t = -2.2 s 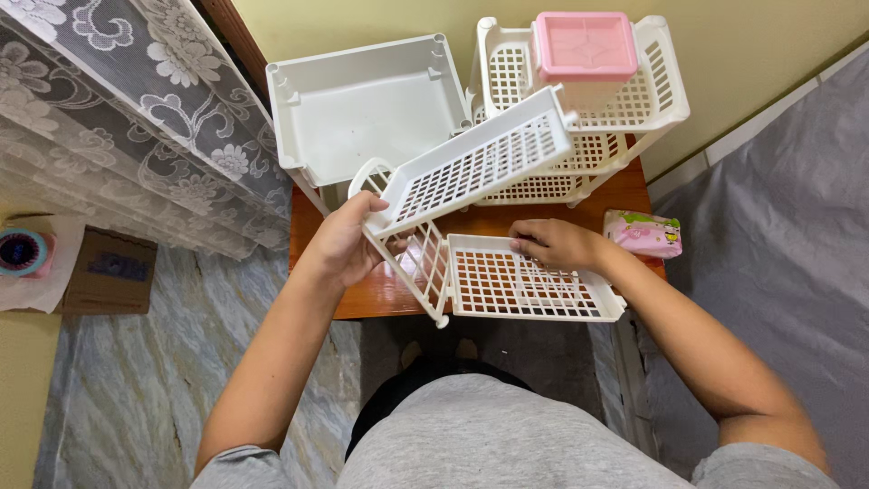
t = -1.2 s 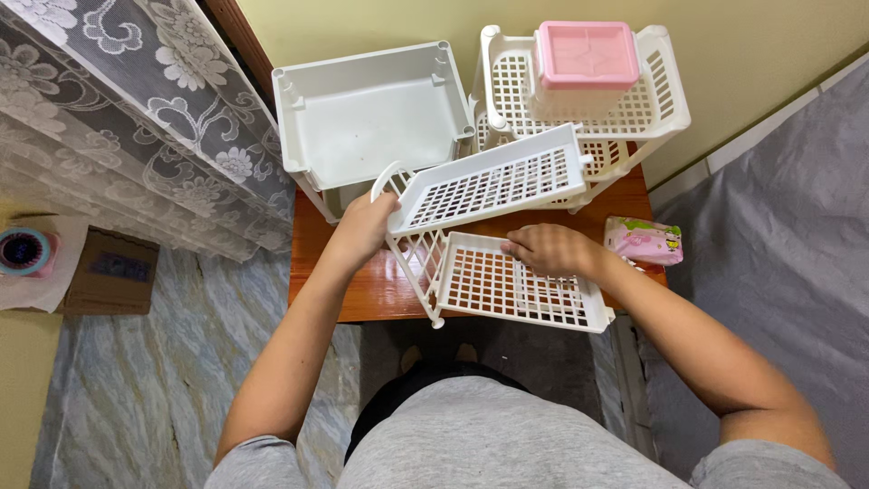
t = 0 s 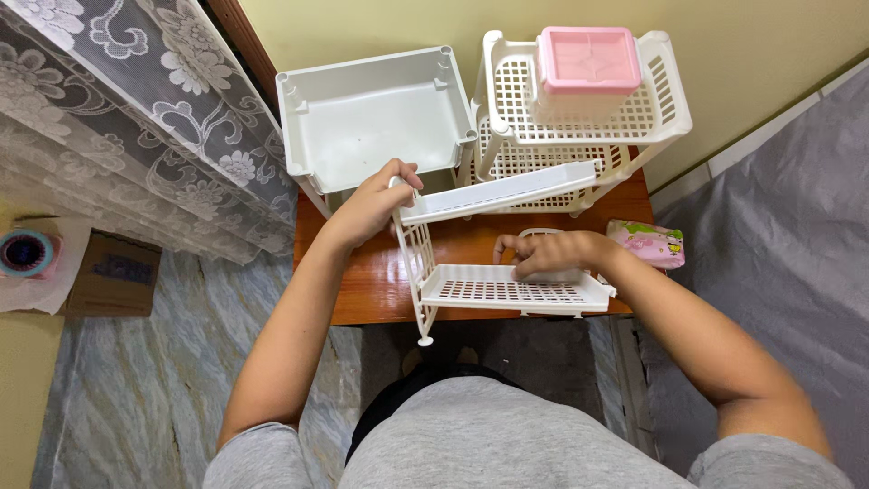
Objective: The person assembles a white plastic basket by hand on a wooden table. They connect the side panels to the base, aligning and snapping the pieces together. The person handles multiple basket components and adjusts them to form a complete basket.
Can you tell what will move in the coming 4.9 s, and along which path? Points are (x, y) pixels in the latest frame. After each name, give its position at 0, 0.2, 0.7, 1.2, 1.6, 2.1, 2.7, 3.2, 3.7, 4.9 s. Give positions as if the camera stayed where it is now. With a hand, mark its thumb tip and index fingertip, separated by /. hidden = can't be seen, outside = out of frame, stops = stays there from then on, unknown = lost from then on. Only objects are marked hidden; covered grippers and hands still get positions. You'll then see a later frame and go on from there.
white plastic rack section (side panel with attached tray): (459, 212) (454, 207) (452, 200) (452, 195) (452, 198) (453, 198) (427, 199) (426, 203) (453, 191) (452, 192)
white perforated plastic tray: (513, 289) (514, 293) (535, 282) (528, 251) (527, 239) (548, 233) (528, 199) (518, 201) (532, 201) (537, 241)
left hand: (408, 194)/(415, 188) (398, 179)/(405, 185) (400, 174)/(415, 181) (397, 170)/(412, 180) (397, 180)/(408, 192) (390, 175)/(393, 194) (387, 166)/(390, 184) (349, 155)/(390, 180) (365, 169)/(385, 189) (379, 182)/(385, 193)
right hand: (512, 277)/(502, 264) (516, 284)/(497, 273) (542, 265)/(517, 256) (575, 232)/(533, 240) (645, 240)/(572, 224) (565, 262)/(559, 231) (543, 224)/(533, 185) (537, 220)/(525, 193) (571, 217)/(541, 192) (594, 213)/(549, 232)

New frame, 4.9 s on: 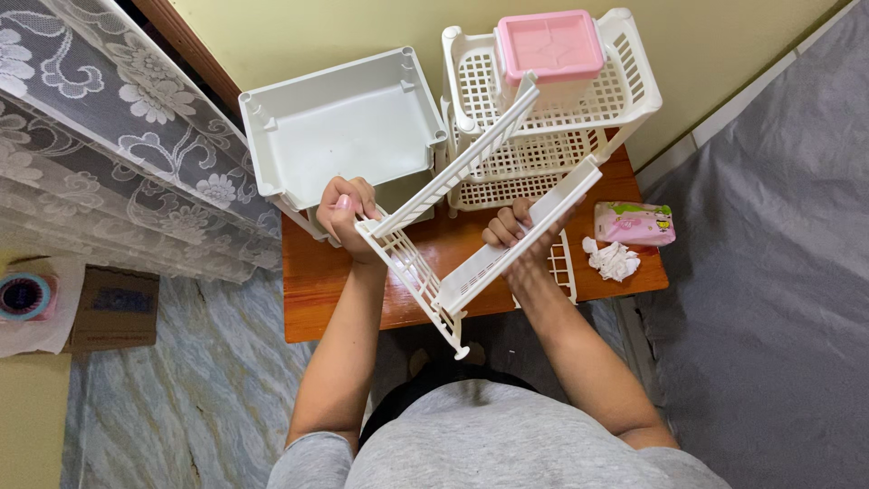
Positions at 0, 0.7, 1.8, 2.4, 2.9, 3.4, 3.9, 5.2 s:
white plastic rack section (side panel with attached tray): (424, 201) (423, 202) (429, 202) (426, 208) (419, 194) (417, 184) (417, 182) (407, 181)
white perforated plastic tray: (520, 238) (514, 241) (520, 250) (520, 252) (511, 242) (516, 242) (510, 235) (485, 235)
left hand: (347, 199)/(356, 209) (350, 205)/(354, 212) (353, 206)/(358, 213) (353, 201)/(360, 211) (337, 200)/(344, 209) (318, 206)/(326, 211) (315, 204)/(321, 211) (319, 195)/(328, 201)
right hand: (574, 204)/(531, 227) (584, 214)/(533, 235) (538, 195)/(532, 222) (535, 190)/(526, 223) (564, 208)/(516, 223) (560, 193)/(531, 160) (590, 224)/(568, 142) (507, 245)/(506, 216)

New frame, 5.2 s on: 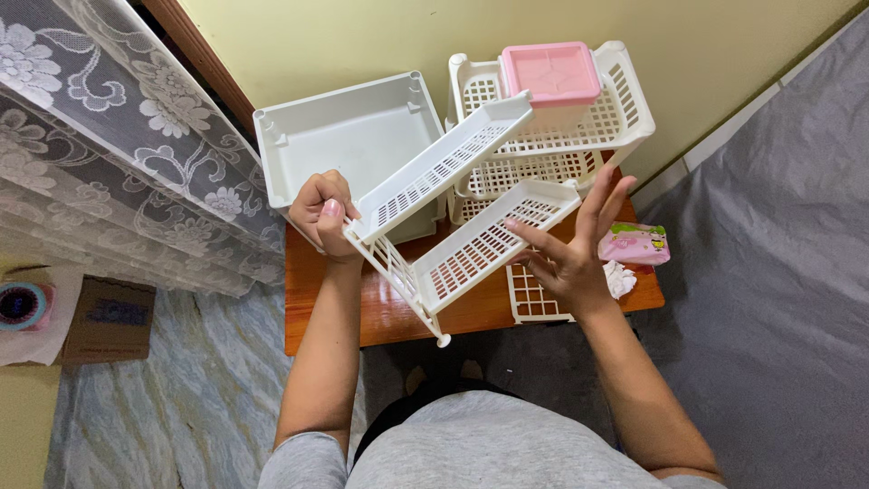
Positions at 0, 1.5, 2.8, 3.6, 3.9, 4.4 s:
white plastic rack section (side panel with attached tray): (418, 193) (429, 195) (429, 223) (434, 268) (432, 274) (425, 282)
white perforated plastic tray: (492, 246) (487, 252) (469, 278) (468, 307) (476, 301) (492, 272)
left hand: (335, 204)/(341, 211) (343, 198)/(343, 209) (347, 249)/(333, 257) (372, 310)/(363, 296) (366, 312)/(364, 265) (393, 305)/(382, 291)
right hand: (511, 256)/(512, 228) (447, 302)/(410, 305) (533, 216)/(537, 196) (511, 271)/(503, 272) (515, 269)/(510, 246) (512, 268)/(526, 233)

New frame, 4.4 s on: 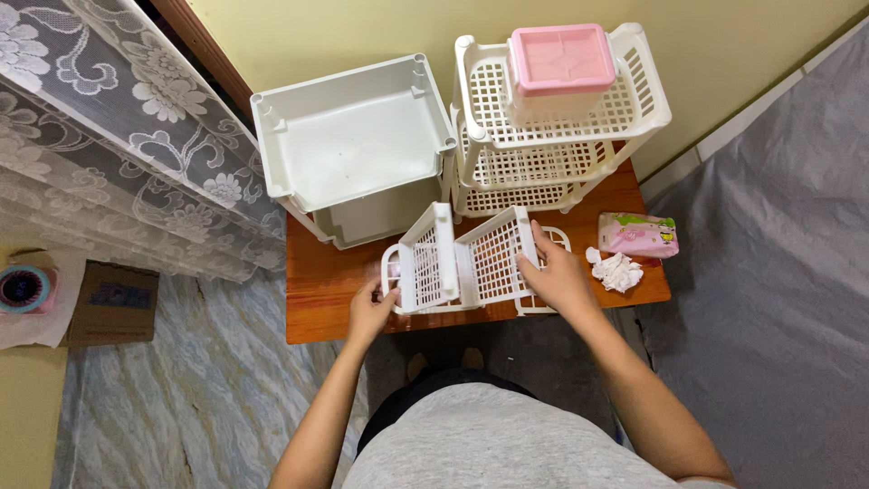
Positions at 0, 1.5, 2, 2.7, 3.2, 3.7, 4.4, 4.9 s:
left hand: (397, 291)/(385, 277) (418, 302)/(406, 300) (416, 302)/(405, 300) (403, 296)/(404, 294) (400, 298)/(402, 296) (394, 303)/(395, 300) stops
right hand: (519, 258)/(534, 221) (490, 266)/(497, 240) (490, 270)/(511, 244) (492, 260)/(513, 238) (567, 280)/(578, 280) (567, 273)/(579, 280) (569, 275)/(580, 275) (581, 271)/(585, 271)

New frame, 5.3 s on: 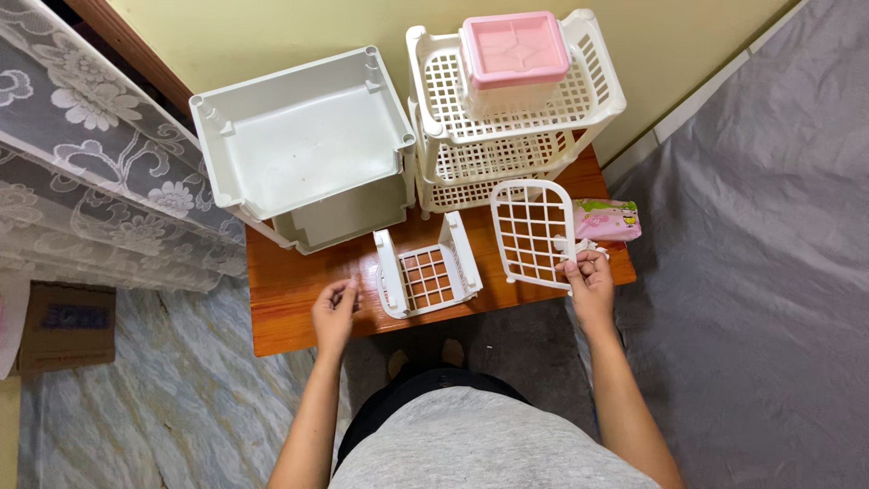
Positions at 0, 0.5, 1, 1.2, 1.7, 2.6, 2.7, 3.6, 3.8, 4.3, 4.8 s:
white plastic grid side panel: (534, 235) (498, 244) (436, 268) (431, 269) (432, 273) (431, 266) (427, 277) (433, 272) (432, 272) (435, 270) (455, 260)
left hand: (351, 285)/(354, 283) (332, 266)/(346, 265) (381, 285)/(398, 281) (380, 288)/(395, 284) (379, 291)/(392, 288) (320, 255)/(376, 271) (332, 256)/(378, 267) (370, 284)/(386, 282) (372, 284)/(387, 281) (378, 286)/(389, 279) (352, 249)/(357, 234)
right hand: (569, 261)/(576, 258) (543, 293)/(552, 288) (482, 319)/(483, 322) (477, 318)/(470, 314) (501, 251)/(485, 247) (503, 261)/(491, 256) (496, 287)/(488, 272) (525, 230)/(497, 232) (495, 244)/(483, 253) (499, 237)/(490, 252) (514, 226)/(505, 243)

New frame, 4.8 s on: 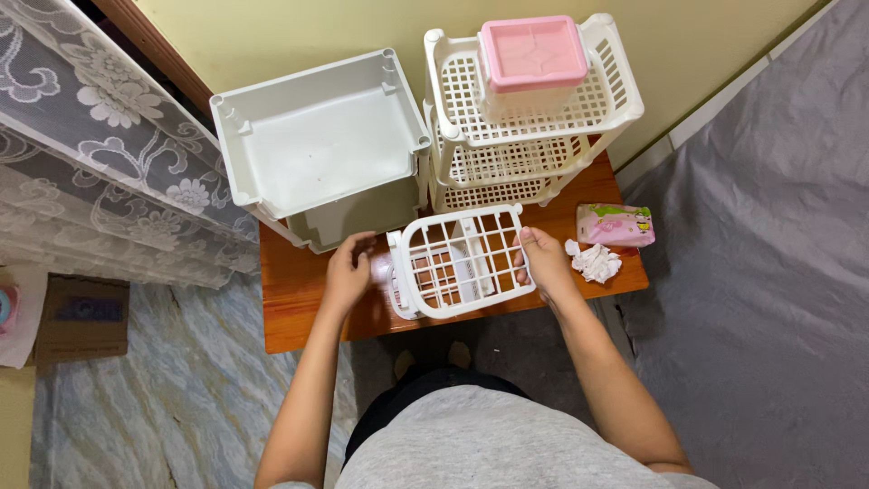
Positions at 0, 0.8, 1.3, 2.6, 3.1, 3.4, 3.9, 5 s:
white plastic rack section (side panel with attached tray): (411, 278) (410, 267) (411, 270) (417, 294) (419, 305) (417, 306) (403, 292) (407, 299)
white perforated plastic tray: (470, 259) (469, 246) (468, 249) (463, 245) (453, 247) (437, 245) (416, 230) (415, 237)
white plastic grid side panel: (467, 261) (539, 243) (572, 250) (577, 294) (573, 290) (552, 278) (529, 254) (504, 249)
left hand: (364, 249)/(369, 234) (391, 256)/(403, 217) (402, 246)/(411, 240) (400, 273)/(413, 255) (410, 299)/(418, 282) (421, 307)/(428, 292) (432, 301)/(437, 288) (456, 310)/(458, 295)
right hand: (525, 229)/(516, 246) (557, 231)/(553, 237) (555, 248)/(541, 261) (557, 248)/(522, 260) (564, 246)/(533, 263) (529, 247)/(498, 255) (499, 226)/(476, 237) (490, 230)/(471, 238)

